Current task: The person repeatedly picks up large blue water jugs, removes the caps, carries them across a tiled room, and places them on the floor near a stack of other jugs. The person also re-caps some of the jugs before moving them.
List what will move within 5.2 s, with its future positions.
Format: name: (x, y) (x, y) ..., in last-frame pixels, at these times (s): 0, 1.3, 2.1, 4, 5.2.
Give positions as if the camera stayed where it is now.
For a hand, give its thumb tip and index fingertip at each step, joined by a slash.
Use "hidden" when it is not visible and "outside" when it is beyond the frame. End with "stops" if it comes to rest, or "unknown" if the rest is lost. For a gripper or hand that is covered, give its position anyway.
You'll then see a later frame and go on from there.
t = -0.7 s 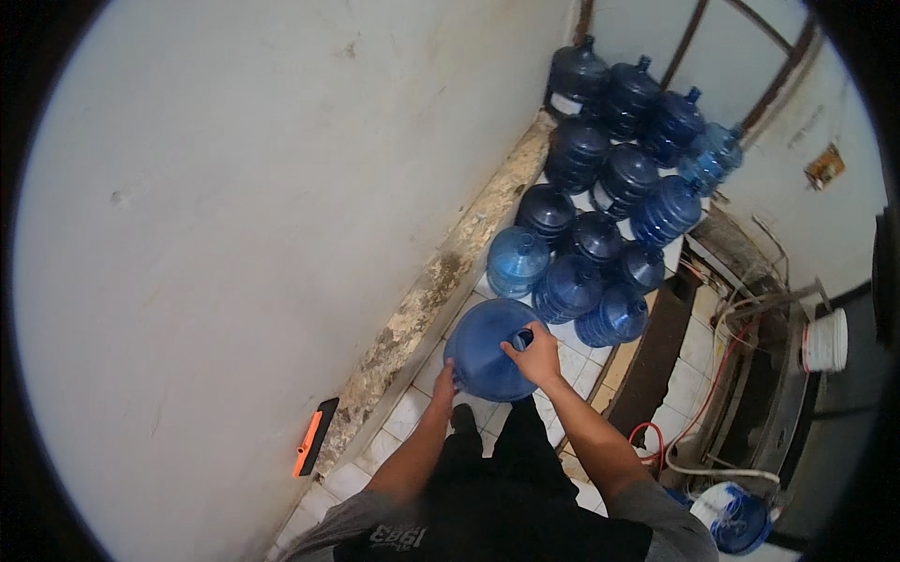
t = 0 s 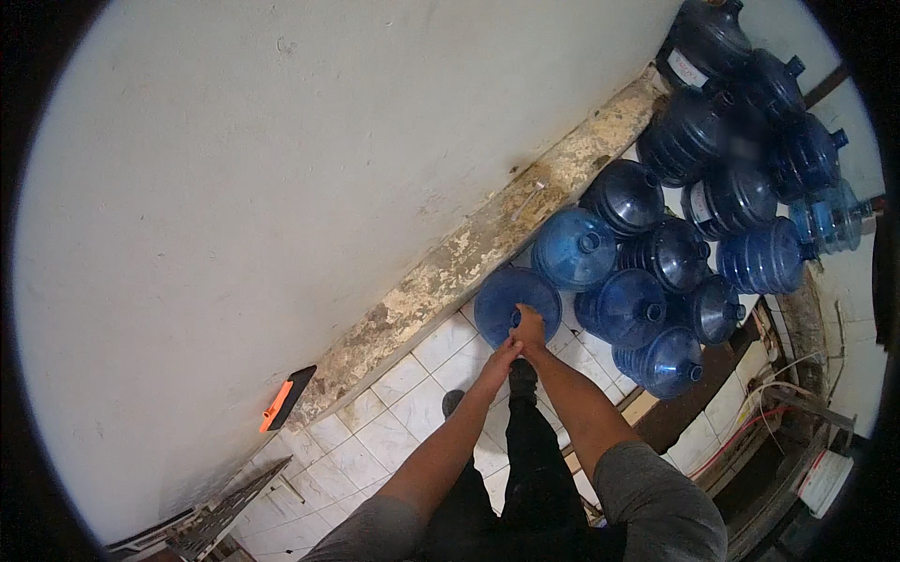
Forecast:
large blue water jug: (516, 305) (501, 367) hidden hidden hidden
left hand: (521, 341)/(518, 335) outside outside outside unknown
right hand: (515, 328)/(521, 303) (530, 431)/(530, 421) (340, 522)/(337, 515) outside outside

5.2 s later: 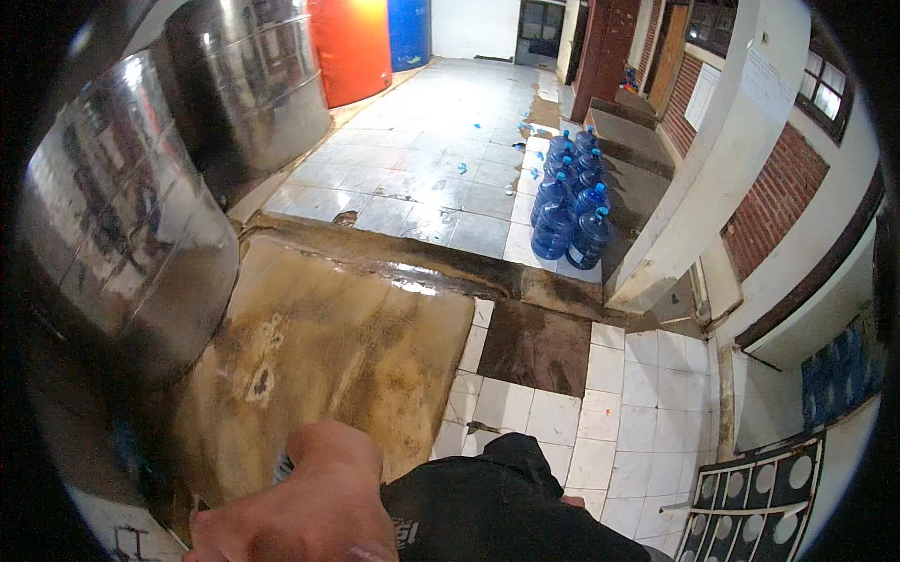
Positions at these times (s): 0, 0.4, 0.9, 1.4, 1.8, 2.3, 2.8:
left hand: outside (442, 170)/(427, 197) (422, 318)/(421, 320) (467, 182)/(459, 191) (455, 188)/(456, 189) (451, 158)/(444, 163) (487, 107)/(488, 109)
right hand: (553, 510)/(556, 504) (564, 423)/(566, 416) (569, 270)/(571, 274) (564, 269)/(564, 273) (555, 170)/(557, 171) (545, 178)/(546, 182) (537, 157)/(537, 160)

